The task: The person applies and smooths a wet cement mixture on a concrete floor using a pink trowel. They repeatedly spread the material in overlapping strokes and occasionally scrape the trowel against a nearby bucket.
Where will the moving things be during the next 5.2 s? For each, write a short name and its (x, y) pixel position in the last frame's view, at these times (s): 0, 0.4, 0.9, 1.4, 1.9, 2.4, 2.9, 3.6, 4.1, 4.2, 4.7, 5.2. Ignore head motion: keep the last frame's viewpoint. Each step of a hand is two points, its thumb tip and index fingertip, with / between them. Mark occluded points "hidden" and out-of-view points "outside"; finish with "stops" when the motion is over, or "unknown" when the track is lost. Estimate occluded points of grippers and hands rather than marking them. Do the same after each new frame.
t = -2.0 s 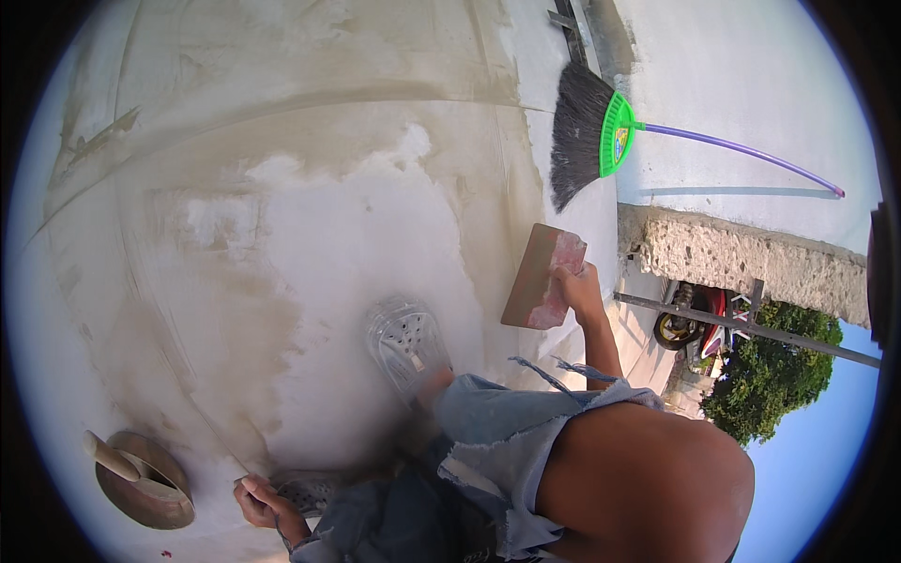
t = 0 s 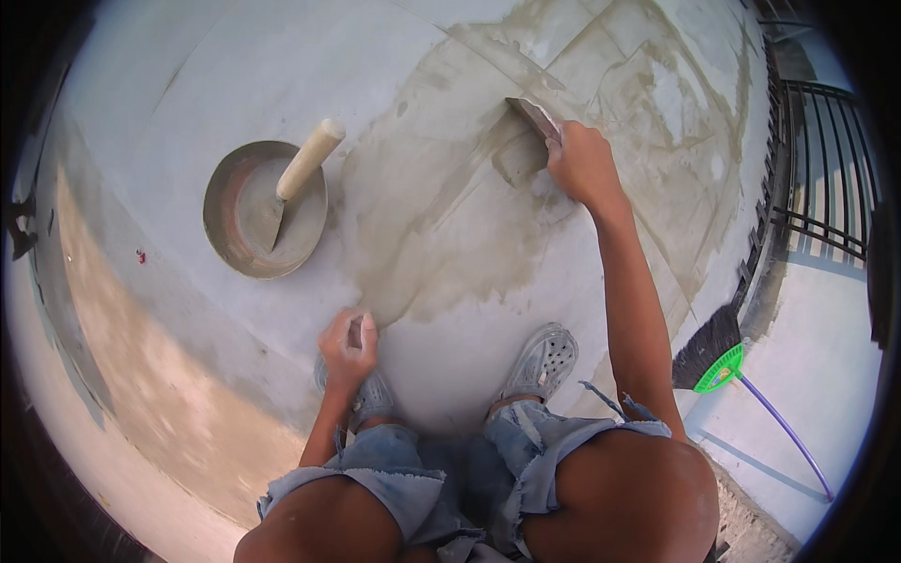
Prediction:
pink-handled wide trowel: (536, 120) (472, 166) (452, 218) (303, 141) (270, 192) stops
left hand: (364, 315)/(361, 314) (359, 312)/(357, 311) (347, 312)/(348, 312) (363, 301)/(360, 303) (350, 303)/(350, 305) (224, 262)/(231, 257) (250, 282)/(250, 272) (91, 307)/(120, 309) unknown
right hand: (555, 149)/(540, 129) (465, 188)/(447, 148) (443, 236)/(432, 202) (335, 134)/(321, 122) (377, 146)/(370, 110) (514, 247)/(500, 234) (507, 362)/(502, 348) (574, 349)/(558, 347) (610, 497)/(600, 491) (666, 421)/(657, 413) (742, 294)/(736, 293) (728, 289)/(721, 305)

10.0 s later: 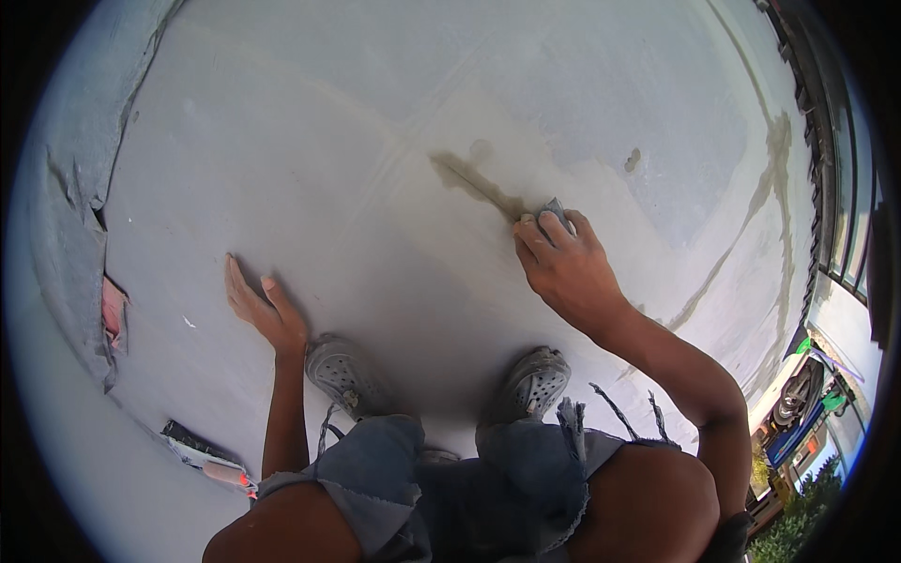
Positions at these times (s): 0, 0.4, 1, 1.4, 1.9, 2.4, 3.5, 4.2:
small blue-gray sanding block: (552, 217) (550, 236) (638, 319) (511, 180) (658, 347) (655, 335) (663, 346) (562, 358)
left hand: (268, 274)/(231, 257) (269, 269)/(232, 252) (265, 271)/(232, 253) (260, 261)/(229, 242) (257, 264)/(226, 242) (247, 263)/(223, 242) (243, 261)/(220, 240) (521, 352)/(535, 309)
right hand: (539, 262)/(526, 238) (562, 242)/(535, 225) (634, 343)/(623, 325) (533, 188)/(497, 174) (654, 367)/(648, 353) (650, 357)/(643, 344) (658, 364)/(651, 349) (557, 363)/(550, 331)

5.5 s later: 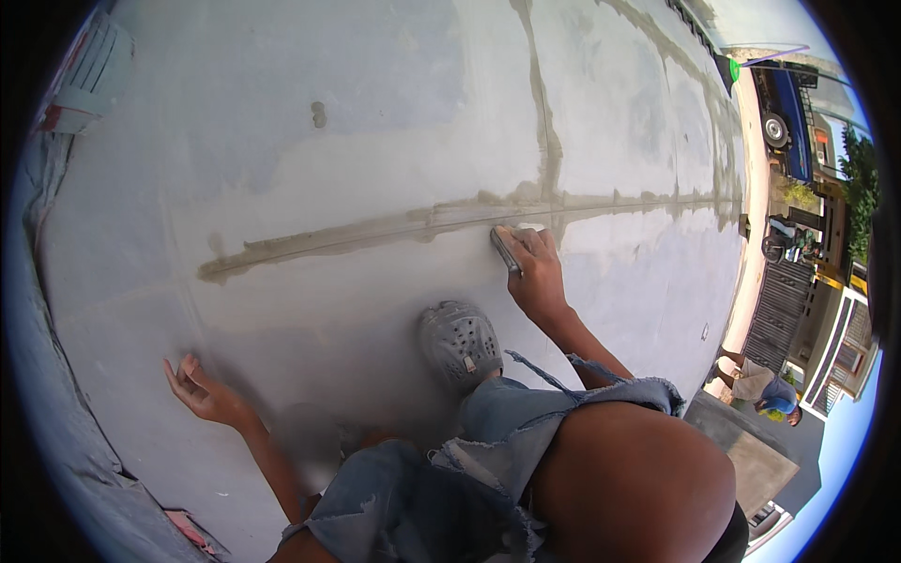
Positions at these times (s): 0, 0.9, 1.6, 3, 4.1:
small blue-gray sanding block: (507, 249) (484, 237) (448, 276) (247, 256) (240, 328)
left hand: (187, 367)/(168, 362) (186, 370)/(166, 363) (187, 368)/(168, 363) (217, 355)/(187, 350) (214, 362)/(186, 359)
right hand: (518, 261)/(498, 229) (496, 257)/(479, 212) (461, 279)/(446, 241) (251, 264)/(245, 246) (254, 310)/(214, 299)

